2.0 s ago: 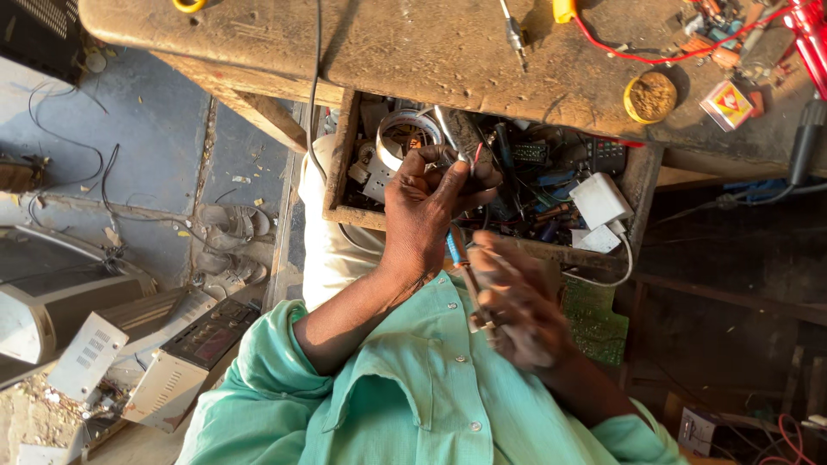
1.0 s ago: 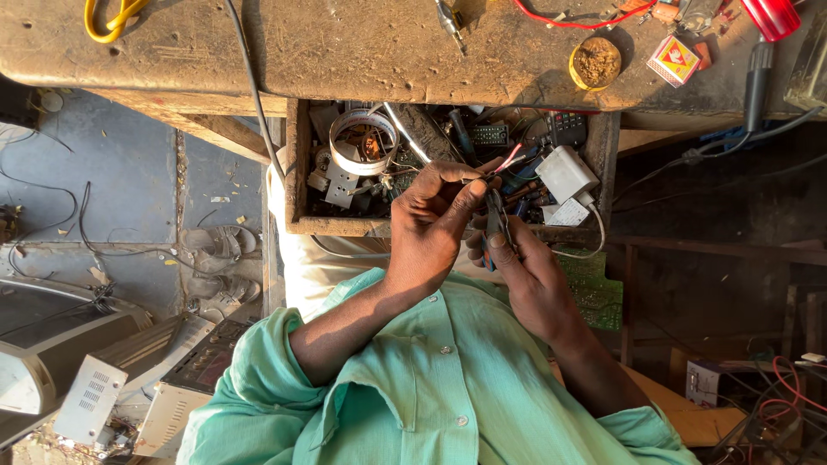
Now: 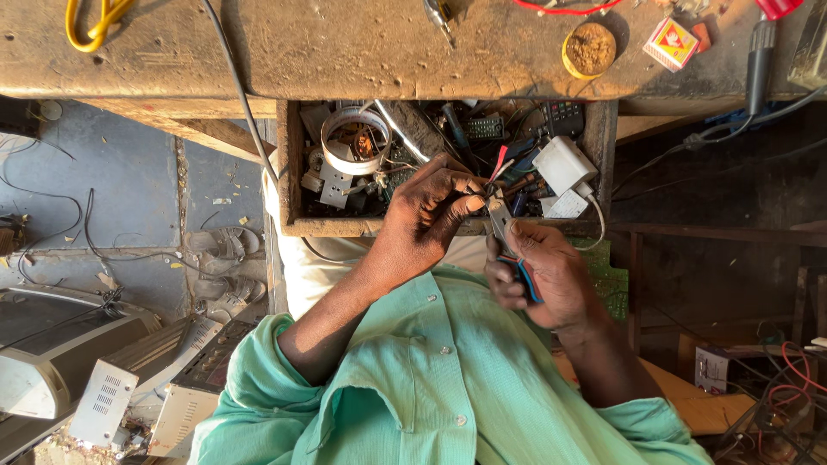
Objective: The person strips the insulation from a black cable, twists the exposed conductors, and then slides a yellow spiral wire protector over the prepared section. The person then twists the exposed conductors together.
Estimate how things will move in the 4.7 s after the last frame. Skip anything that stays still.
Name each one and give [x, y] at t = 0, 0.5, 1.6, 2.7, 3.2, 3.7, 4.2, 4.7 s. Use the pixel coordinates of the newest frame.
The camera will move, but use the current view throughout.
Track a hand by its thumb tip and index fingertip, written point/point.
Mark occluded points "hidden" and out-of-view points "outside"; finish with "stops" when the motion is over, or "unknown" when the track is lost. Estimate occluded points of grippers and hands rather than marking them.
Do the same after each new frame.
blue-handled cutting pliers: [507, 240] [514, 224] [507, 243] [553, 226] [516, 147] stops
black cable with red and white inner wires: [329, 257] [309, 269] [337, 253] [449, 239] [458, 219] [490, 233] [461, 250] [464, 257]
left hand: [482, 204]/[480, 198] [477, 210]/[470, 200] [491, 231]/[492, 216] [456, 203]/[462, 202] [451, 215]/[458, 208] [428, 198]/[436, 191] [312, 83]/[311, 80] outside
right hand: [518, 228]/[495, 250] [498, 254]/[498, 253] [504, 257]/[484, 245] [530, 221]/[543, 191] [483, 209]/[490, 188] [597, 187]/[581, 179] [582, 212]/[573, 202] [579, 222]/[571, 214]

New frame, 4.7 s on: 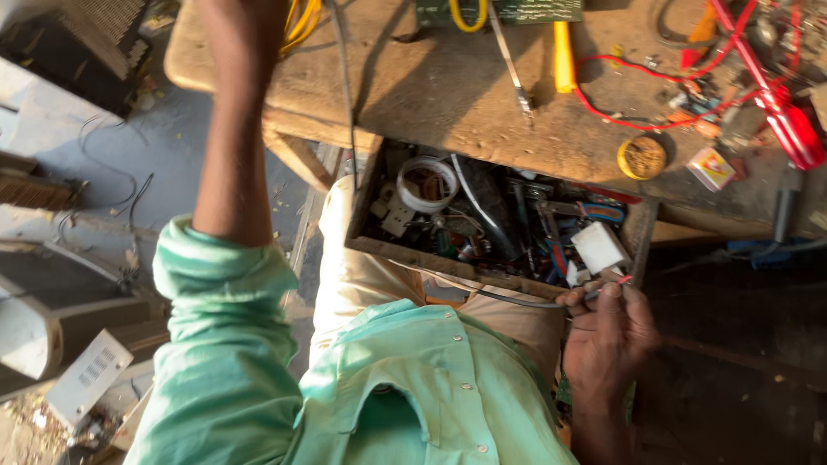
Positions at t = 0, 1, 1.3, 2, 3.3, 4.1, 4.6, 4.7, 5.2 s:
black cable with red and white inner wires: [498, 296] [506, 302] [500, 302] [498, 295] [457, 282] [485, 273] [478, 272] [477, 273] [483, 282]
yellow spiral wire protector: [563, 54] [563, 54] [556, 77] hidden [467, 163] [487, 178] [455, 170] [452, 169] [455, 180]
left hand: outside [564, 34]/[601, 24] [528, 68]/[552, 74] [571, 73]/[596, 60] [445, 130]/[470, 119] [487, 160]/[509, 157] [495, 193]/[494, 171] [493, 192]/[492, 171] [504, 217]/[499, 183]
right hand: [610, 286]/[604, 277] [594, 302]/[588, 278] [584, 298]/[577, 274] [564, 288]/[562, 267] [533, 249]/[534, 237] [523, 247]/[525, 229] [541, 251]/[544, 218] [532, 251]/[539, 226] [527, 257]/[532, 244]

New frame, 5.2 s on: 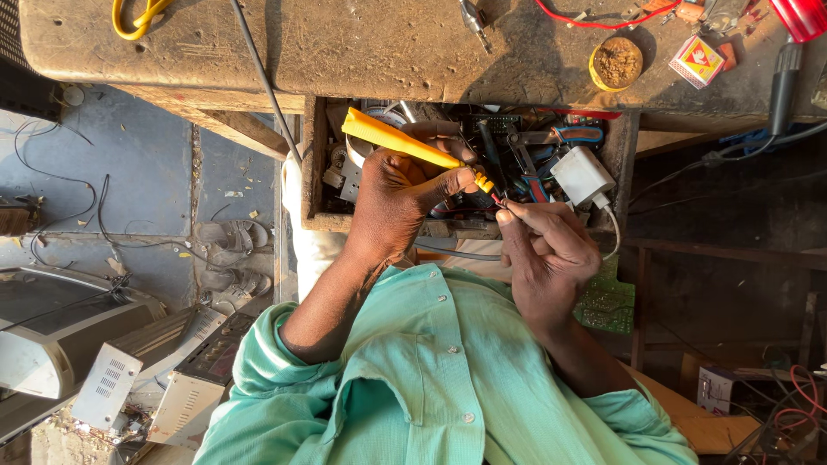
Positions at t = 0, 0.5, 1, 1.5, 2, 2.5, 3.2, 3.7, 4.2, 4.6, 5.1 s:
yellow spiral wire protector: [411, 146] [419, 153] [422, 165] [424, 181] [424, 183] [424, 187] [421, 186] [424, 209] [423, 215] stops
left hand: [472, 178]/[462, 139] [477, 187]/[466, 141] [479, 195]/[468, 144] [473, 201]/[467, 155] [474, 203]/[467, 157] [473, 207]/[468, 161] [477, 214]/[472, 162] [478, 224]/[471, 182] [475, 225]/[470, 189] [470, 217]/[466, 182] [472, 217]/[463, 179]
right hand: [506, 217]/[509, 203] [505, 211]/[512, 201] [505, 209]/[512, 203] [502, 213]/[505, 213] [501, 217]/[493, 215] [503, 218]/[512, 211] [504, 225]/[508, 221] [514, 227]/[513, 227] [510, 227]/[510, 218] stops

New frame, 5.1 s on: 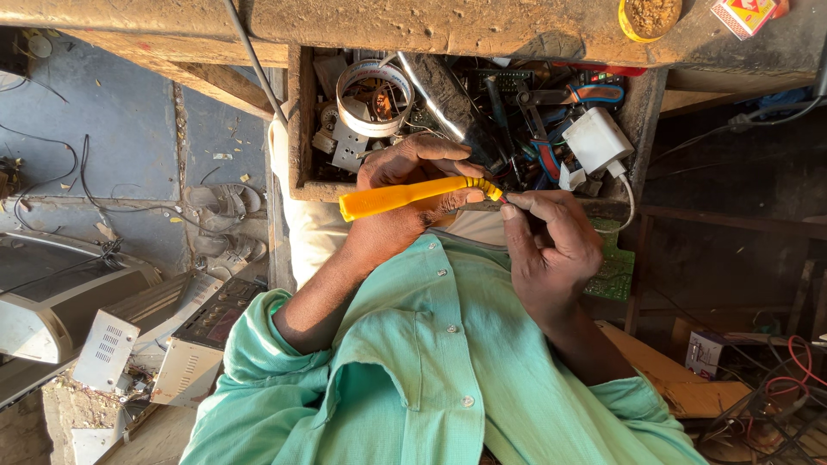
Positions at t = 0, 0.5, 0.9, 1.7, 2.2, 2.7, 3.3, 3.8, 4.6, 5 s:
black cable with red and white inner wires: [470, 242] [461, 228] [464, 235] [456, 231] [462, 224] [465, 230] [500, 213] [459, 228] [464, 226] [458, 246]
yellow spiral wire protector: [416, 192] [412, 154] [416, 158] [402, 132] [411, 145] [416, 172] [414, 177] [411, 174] [409, 176] [405, 170]
left hand: [472, 195]/[463, 152] [469, 183]/[456, 149] [476, 188]/[464, 143] [458, 172]/[448, 133] [467, 184]/[460, 144] [474, 195]/[467, 141] [470, 200]/[465, 153] [465, 198]/[459, 150] [463, 198]/[454, 156] [459, 193]/[448, 148]
right hand: [509, 208]/[512, 197] [506, 214]/[507, 189] [509, 203]/[517, 197] [505, 213]/[502, 182] [495, 205]/[509, 195] [503, 206]/[515, 205] [502, 217]/[508, 207] [500, 220]/[504, 198] [498, 222]/[500, 208] [500, 218]/[507, 204]

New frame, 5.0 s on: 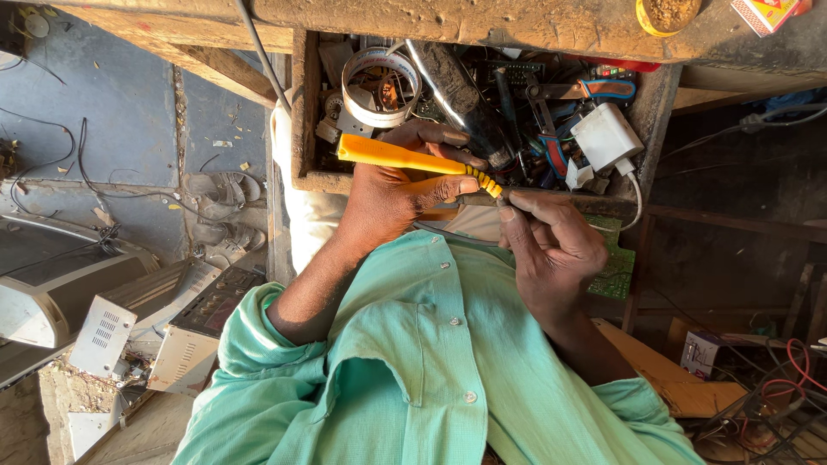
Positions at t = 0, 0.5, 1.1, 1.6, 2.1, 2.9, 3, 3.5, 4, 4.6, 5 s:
black cable with red and white inner wires: [465, 239] [466, 249] [467, 246] [468, 246] [467, 238] [474, 224] [474, 223] [477, 247] [497, 232] stops
yellow spiral wire protector: [413, 160] [418, 157] [412, 162] [416, 154] [417, 167] [426, 176] [426, 174] [440, 167] [436, 167] [450, 164] [444, 163]
left hand: [468, 185]/[458, 139] [471, 186]/[468, 144] [479, 191]/[484, 156] [478, 190]/[485, 163] [484, 202]/[484, 152] [467, 194]/[477, 149] [465, 194]/[473, 145] [457, 206]/[475, 137] [444, 195]/[470, 136] [449, 201]/[473, 154] [450, 206]/[468, 157]
right hand: [509, 212]/[516, 198] [508, 203]/[503, 193] [504, 204]/[500, 192] [508, 204]/[503, 194] [506, 210]/[512, 187] [509, 212]/[520, 195] [510, 213]/[521, 197] [499, 238]/[507, 234] [499, 244]/[499, 250] [485, 254]/[482, 259] [485, 250]/[482, 253]

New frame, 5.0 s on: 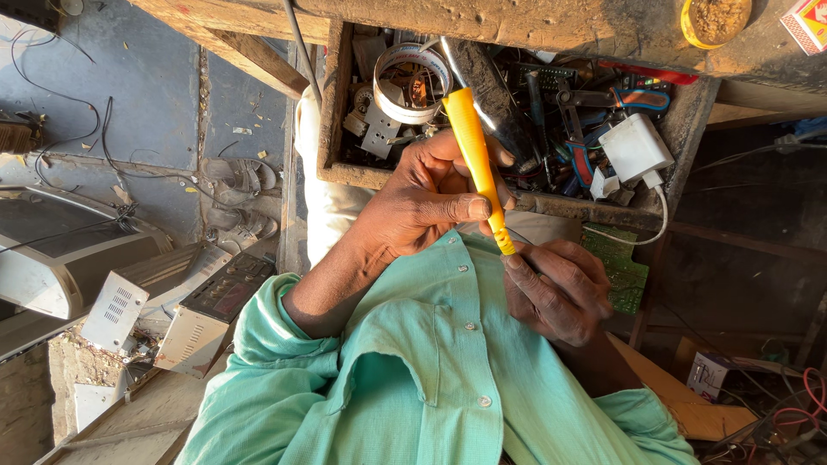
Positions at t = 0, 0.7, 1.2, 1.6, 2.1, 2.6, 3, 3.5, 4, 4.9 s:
black cable with red and white inner wires: [519, 236] [479, 238] [481, 238] [483, 234] [487, 232] [492, 244] [490, 242] [484, 260] [481, 267] [475, 244]
yellow spiral wire protector: [478, 163] [460, 157] [458, 159] [461, 157] [464, 159] [455, 178] [453, 162] [457, 168] [460, 167] [462, 151]
left hand: [481, 207]/[502, 158] [492, 180]/[477, 135] [491, 174]/[478, 144] [486, 164]/[481, 139] [490, 173]/[489, 134] [508, 203]/[506, 143] [505, 191]/[511, 158] [505, 197]/[514, 165] [506, 201]/[515, 170] [511, 194]/[520, 159]
right hand: [510, 254]/[509, 256] [526, 232]/[542, 220] [534, 227]/[541, 208] [533, 228]/[541, 208] [541, 223]/[549, 204] [541, 220]/[535, 207] [539, 216]/[532, 202] [537, 211]/[523, 211] [538, 211]/[522, 211] [531, 223]/[527, 208]

